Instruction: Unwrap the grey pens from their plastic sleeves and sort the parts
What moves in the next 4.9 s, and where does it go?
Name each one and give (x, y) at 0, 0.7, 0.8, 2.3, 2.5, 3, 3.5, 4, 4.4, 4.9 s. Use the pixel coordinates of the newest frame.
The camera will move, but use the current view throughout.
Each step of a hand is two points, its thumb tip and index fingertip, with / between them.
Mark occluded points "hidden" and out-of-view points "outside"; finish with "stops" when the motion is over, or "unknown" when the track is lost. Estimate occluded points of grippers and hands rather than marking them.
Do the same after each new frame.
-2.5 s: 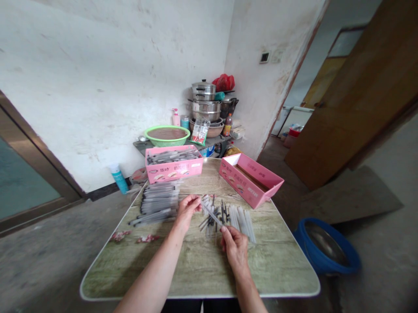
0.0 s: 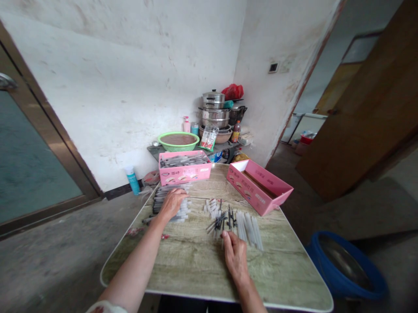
grey translucent pen: hidden hidden hidden (246, 221) (252, 208) (255, 208) (247, 210) (224, 219) (211, 225) (207, 212)
left hand: (184, 198)/(191, 198) (218, 225)/(216, 226) (217, 225)/(216, 227) (216, 223)/(215, 227) (219, 225)/(219, 228) (221, 230)/(220, 232) (221, 229)/(221, 231) (220, 219)/(223, 220) (211, 209)/(211, 214) (207, 206)/(207, 209)
right hand: (225, 234)/(225, 248) (226, 234)/(226, 247) (227, 234)/(225, 246) (242, 226)/(241, 228) (248, 210)/(246, 218) (250, 211)/(249, 217) (242, 212)/(243, 219) (226, 217)/(225, 227) (216, 224)/(211, 237) (233, 221)/(230, 224)

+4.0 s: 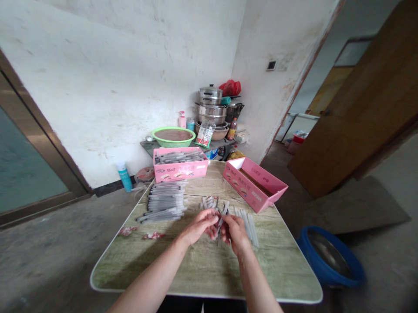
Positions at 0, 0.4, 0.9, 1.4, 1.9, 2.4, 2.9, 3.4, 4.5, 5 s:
grey translucent pen: (222, 217) (208, 223) (204, 209) (206, 210) (209, 212) stops
left hand: (218, 217)/(220, 218) (208, 206)/(209, 211) (204, 203)/(204, 206) (205, 204)/(203, 207) stops
right hand: (224, 215)/(223, 225) (214, 223)/(209, 235) (230, 219)/(227, 221) (221, 217)/(220, 217) (218, 222)/(221, 222) (220, 219)/(220, 221) (218, 220)/(218, 219) (218, 220)/(219, 219) (220, 218)/(218, 226) (224, 217)/(217, 224)

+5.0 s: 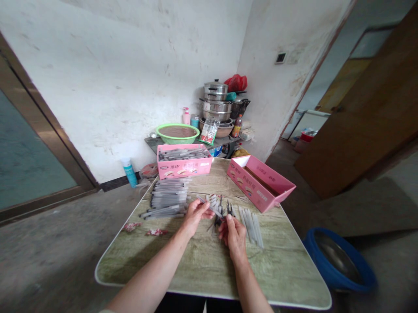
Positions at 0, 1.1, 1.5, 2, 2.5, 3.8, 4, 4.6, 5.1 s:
grey translucent pen: (215, 211) (215, 211) (215, 211) (216, 211) (235, 204) (216, 211) (214, 210) stops
left hand: (211, 204)/(209, 204) (211, 203)/(209, 204) (213, 204)/(211, 205) (213, 205)/(211, 205) (206, 202)/(207, 198) (197, 194)/(196, 188) (198, 195)/(198, 188) (200, 196)/(201, 193) (203, 197)/(204, 197)
right hand: (229, 217)/(221, 223) (227, 217)/(223, 223) (227, 217)/(222, 227) (226, 218)/(222, 230) (243, 216)/(237, 222) (226, 220)/(225, 230) (226, 220)/(225, 231) (222, 221)/(221, 230) (221, 223)/(220, 232)

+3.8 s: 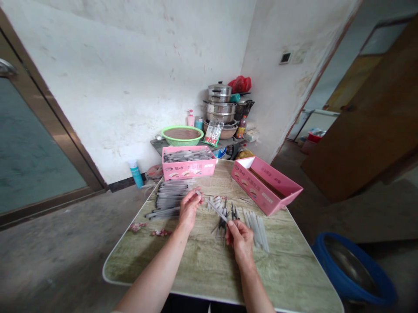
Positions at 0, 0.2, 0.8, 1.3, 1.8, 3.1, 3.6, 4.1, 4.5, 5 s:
grey translucent pen: (219, 213) (218, 212) (218, 215) (217, 215) (217, 216) (178, 206) hidden hidden hidden hidden
left hand: (201, 196)/(200, 189) (202, 197)/(202, 190) (204, 198)/(205, 195) (207, 199)/(207, 199) (208, 200)/(210, 200) (191, 192)/(193, 178) (184, 210)/(194, 202) (187, 208)/(197, 201) (220, 220)/(223, 222) (220, 223)/(221, 225)
right hand: (230, 223)/(229, 233) (230, 222)/(229, 233) (226, 223)/(225, 232) (225, 225)/(223, 235) (227, 225)/(225, 234) (227, 223)/(224, 230) (228, 223)/(224, 231) (245, 221)/(236, 224) (253, 223)/(241, 223) (255, 223)/(243, 223)

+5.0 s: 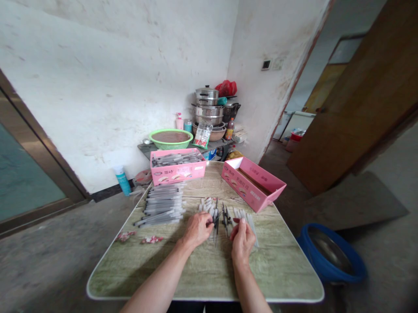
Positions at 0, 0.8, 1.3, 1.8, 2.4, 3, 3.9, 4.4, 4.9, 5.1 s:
grey translucent pen: hidden (250, 225) (252, 228) (255, 208) (257, 207) (232, 213) (212, 221) (204, 210) stops
left hand: (211, 223)/(212, 225) (212, 218)/(213, 220) (213, 218)/(215, 218) (218, 223)/(220, 224) (219, 225)/(221, 225) (217, 218)/(220, 216) (214, 216)/(217, 212) (205, 206)/(207, 201) stops
right hand: (244, 220)/(234, 221) (253, 225)/(249, 226) (258, 231)/(258, 233) (253, 210)/(252, 216) (254, 207)/(251, 212) (233, 212)/(231, 218) (214, 215)/(216, 225) (239, 218)/(236, 220) (225, 222)/(223, 225) (221, 218)/(218, 217)

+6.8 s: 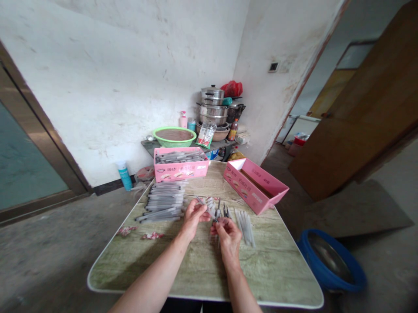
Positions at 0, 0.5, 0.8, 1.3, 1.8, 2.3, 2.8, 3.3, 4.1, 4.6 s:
right hand: (219, 223)/(218, 222) (219, 223)/(218, 221) (219, 222)/(219, 221) (222, 220)/(216, 229) (222, 221)/(217, 225) (221, 221)/(218, 226) (223, 221)/(218, 228) (221, 221)/(217, 230) (239, 222)/(230, 226) unknown

